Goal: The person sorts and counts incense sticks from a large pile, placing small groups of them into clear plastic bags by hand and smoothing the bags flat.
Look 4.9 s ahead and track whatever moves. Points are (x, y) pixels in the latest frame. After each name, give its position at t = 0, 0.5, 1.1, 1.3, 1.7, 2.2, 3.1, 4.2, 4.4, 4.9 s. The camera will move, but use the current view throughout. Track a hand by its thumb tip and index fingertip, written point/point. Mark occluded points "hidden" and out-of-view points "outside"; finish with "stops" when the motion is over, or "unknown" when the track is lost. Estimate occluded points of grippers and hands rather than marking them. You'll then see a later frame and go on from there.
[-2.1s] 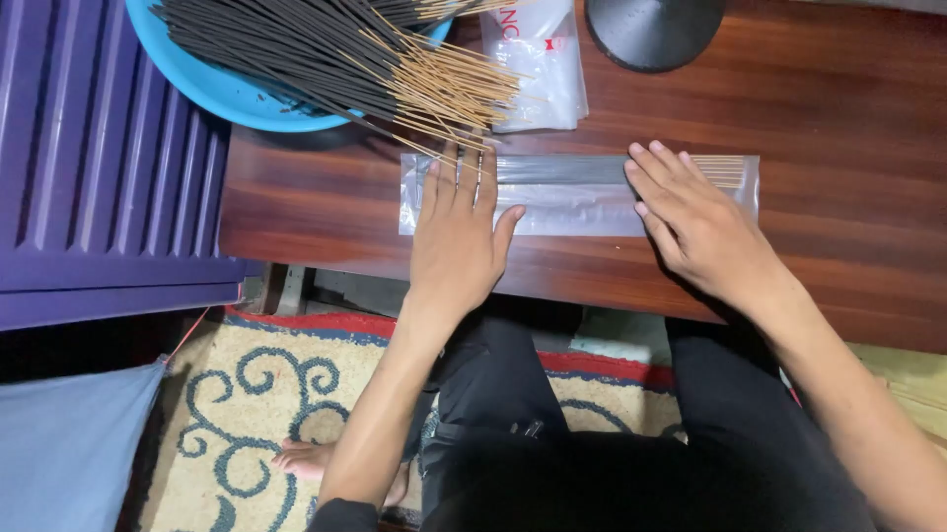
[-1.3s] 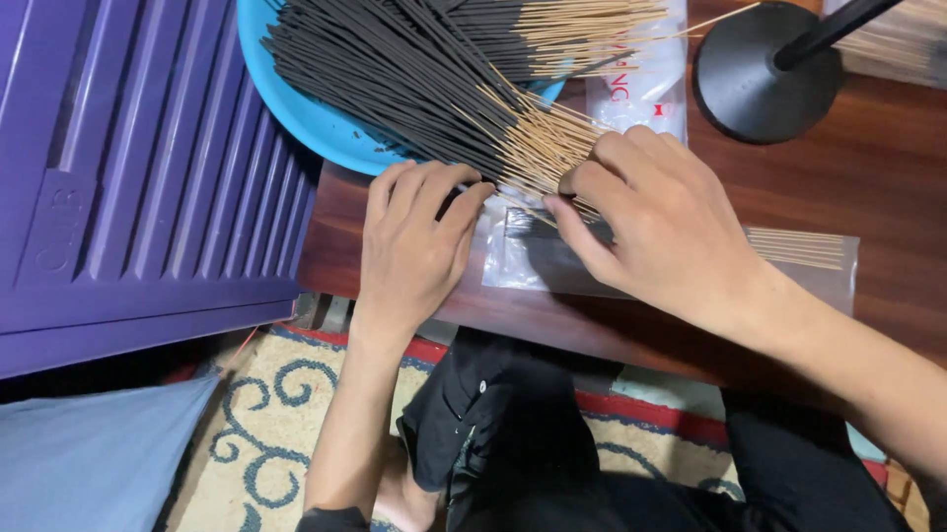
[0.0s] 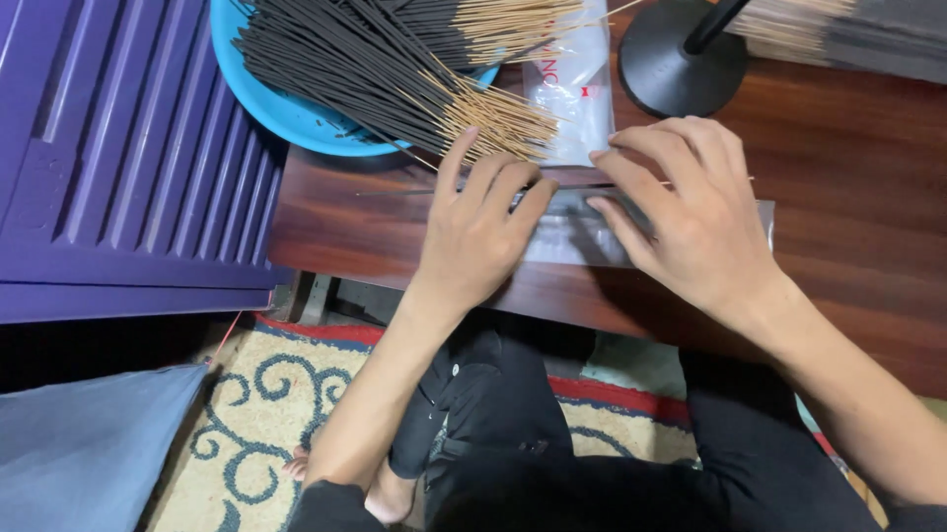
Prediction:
black incense stick with bamboo end: (580, 186) (724, 233) (804, 256) (823, 259) (849, 270) (946, 291) outside outside outside outside
left hand: (535, 176)/(547, 184) (678, 237)/(678, 215) (702, 249)/(700, 245) (721, 253)/(724, 241) (723, 245)/(724, 244) (747, 271)/(737, 250) (746, 247)/(736, 186) (749, 245)/(739, 184) (752, 245)/(741, 185) (757, 258)/(738, 191)
right hand: (595, 190)/(604, 157) (748, 232)/(750, 233) (749, 258)/(760, 244) (763, 253)/(773, 252) (800, 262)/(811, 249) (811, 265)/(817, 262) (840, 234)/(840, 235) (842, 234)/(845, 233) (827, 238)/(832, 237) (847, 231)/(848, 231)

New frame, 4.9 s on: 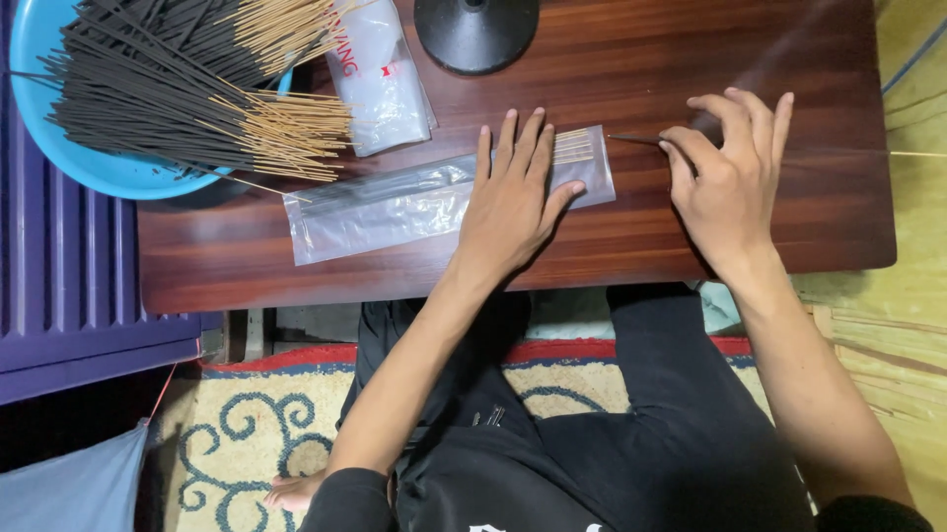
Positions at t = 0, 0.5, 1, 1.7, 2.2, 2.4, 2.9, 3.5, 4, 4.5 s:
black incense stick with bamboo end: (799, 148) (795, 141) (767, 138) (713, 155) (687, 147) (684, 151) (639, 155) (595, 160) (562, 166) (497, 177)
left hand: (582, 186)/(550, 127) (583, 186)/(550, 127) (580, 181)/(551, 127) (602, 216)/(596, 189) (599, 218)/(595, 197) stops
right hand: (669, 136)/(668, 136) (666, 138)/(665, 137) (646, 147)/(645, 144) (627, 165)/(625, 149) (628, 159)/(626, 149) (644, 156)/(641, 157) (632, 157)/(630, 156) (625, 160)/(625, 150) (631, 159)/(634, 148) (620, 159)/(621, 152)

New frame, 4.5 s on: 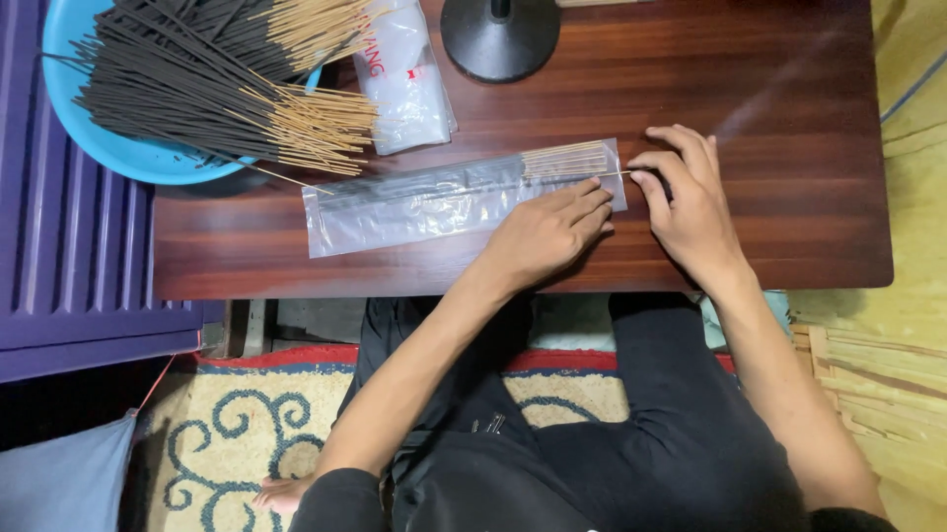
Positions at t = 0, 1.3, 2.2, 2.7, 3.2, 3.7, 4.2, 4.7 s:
black incense stick with bamboo end: (512, 185) (465, 191) (465, 191) hidden hidden hidden hidden hidden
left hand: (610, 222)/(607, 206) (558, 198)/(526, 148) (558, 200)/(527, 147) (508, 192)/(511, 135) (491, 210)/(487, 198) (469, 223)/(428, 202) (449, 220)/(395, 200) (363, 231)/(341, 215)
right hand: (635, 172)/(636, 166) (613, 171)/(623, 131) (597, 174)/(605, 139) (537, 173)/(526, 136) (523, 186)/(516, 160) (512, 207)/(496, 179) (476, 216)/(452, 188) (478, 215)/(454, 188)

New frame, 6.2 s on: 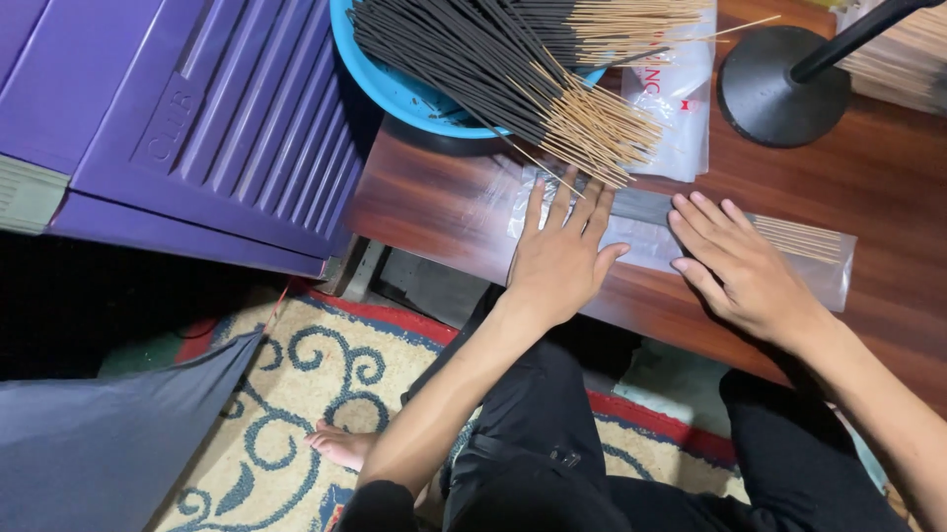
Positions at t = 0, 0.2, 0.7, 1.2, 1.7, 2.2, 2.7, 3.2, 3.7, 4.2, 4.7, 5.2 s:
black incense stick with bamboo end: hidden hidden hidden hidden (518, 137) (610, 182) (784, 261) (851, 279) (916, 312) (921, 305) (902, 297) (889, 294)
left hand: (626, 246)/(610, 187) (624, 244)/(599, 183) (494, 178)/(504, 172) (485, 133)/(495, 133) (484, 128)/(500, 115) (547, 147)/(568, 153) (731, 239)/(737, 246) (704, 238)/(709, 238) (733, 251)/(751, 257) (722, 251)/(723, 236) (708, 245)/(717, 229) (762, 267)/(763, 238)
right hand: (681, 269)/(670, 216) (676, 274)/(668, 212) (541, 188)/(548, 169) (523, 157)/(522, 143) (565, 163)/(564, 153) (675, 214)/(686, 202) (773, 255)/(775, 257) (836, 276)/(842, 278) (784, 268)/(788, 270) (798, 266)/(800, 266) (797, 267)/(800, 268) (783, 265)/(785, 267)

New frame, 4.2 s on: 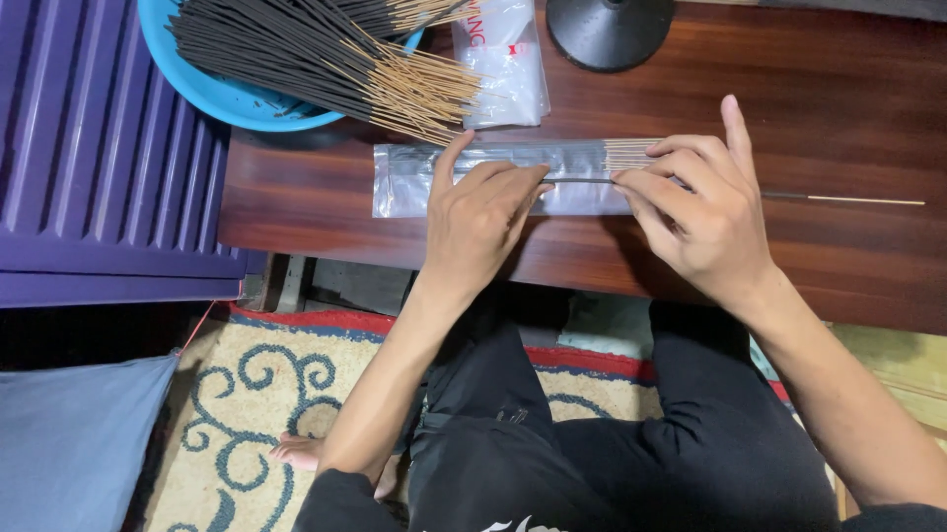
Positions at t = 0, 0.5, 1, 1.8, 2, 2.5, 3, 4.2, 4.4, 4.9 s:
black incense stick with bamboo end: (725, 192) (709, 189) (703, 189) (656, 183) (645, 171) (634, 172) (621, 173) (594, 185) (592, 184) (581, 180)
left hand: (548, 183)/(544, 168) (535, 180)/(534, 162) (581, 189)/(571, 161) (562, 179)/(576, 170) (563, 172)/(571, 180) (562, 167)/(582, 170) (579, 169)/(583, 175) (590, 173)/(605, 177) (593, 175)/(603, 176) (612, 176)/(612, 172)
right hand: (626, 182)/(624, 181) (628, 183)/(628, 183) (614, 183)/(613, 185) (609, 181)/(601, 185) (602, 188)/(605, 169) (643, 173)/(624, 173) (632, 178)/(620, 166) (648, 178)/(637, 171) (647, 180)/(634, 183) (645, 184)/(625, 179)

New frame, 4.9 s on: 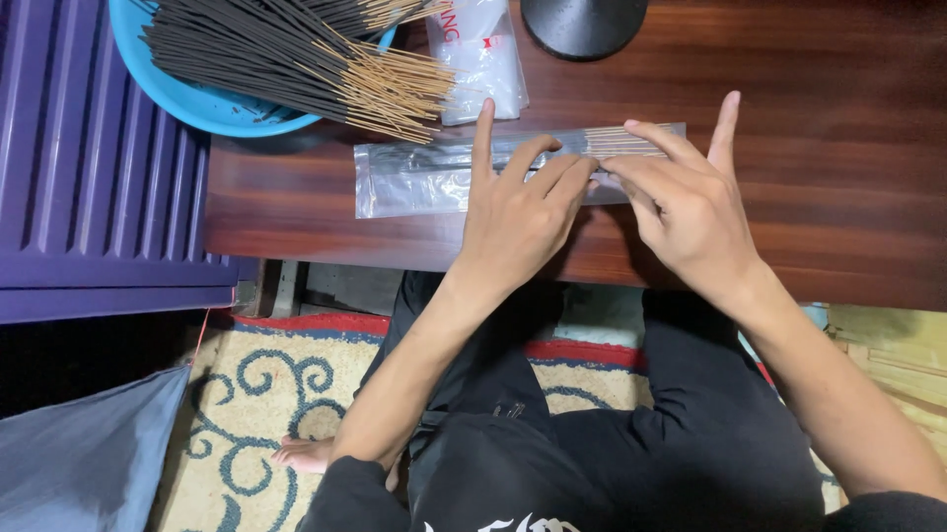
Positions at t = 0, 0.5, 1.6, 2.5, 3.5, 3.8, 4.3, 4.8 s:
black incense stick with bamboo end: (559, 171) (549, 175) (538, 179) (546, 194) (661, 164) (692, 174) (741, 169) (832, 159)
left hand: (588, 166)/(588, 162) (575, 168)/(581, 166) (601, 165)/(602, 174) (662, 173)/(664, 183) (634, 169)/(662, 116) (640, 165)/(679, 137) (666, 182)/(676, 146) (653, 167)/(633, 109)
right hand: (625, 172)/(605, 169) (634, 168)/(616, 171) (641, 176)/(631, 162) (701, 190)/(698, 170) (725, 170)/(728, 171) (679, 175)/(689, 162) (696, 173)/(703, 161) (769, 148)/(773, 153)

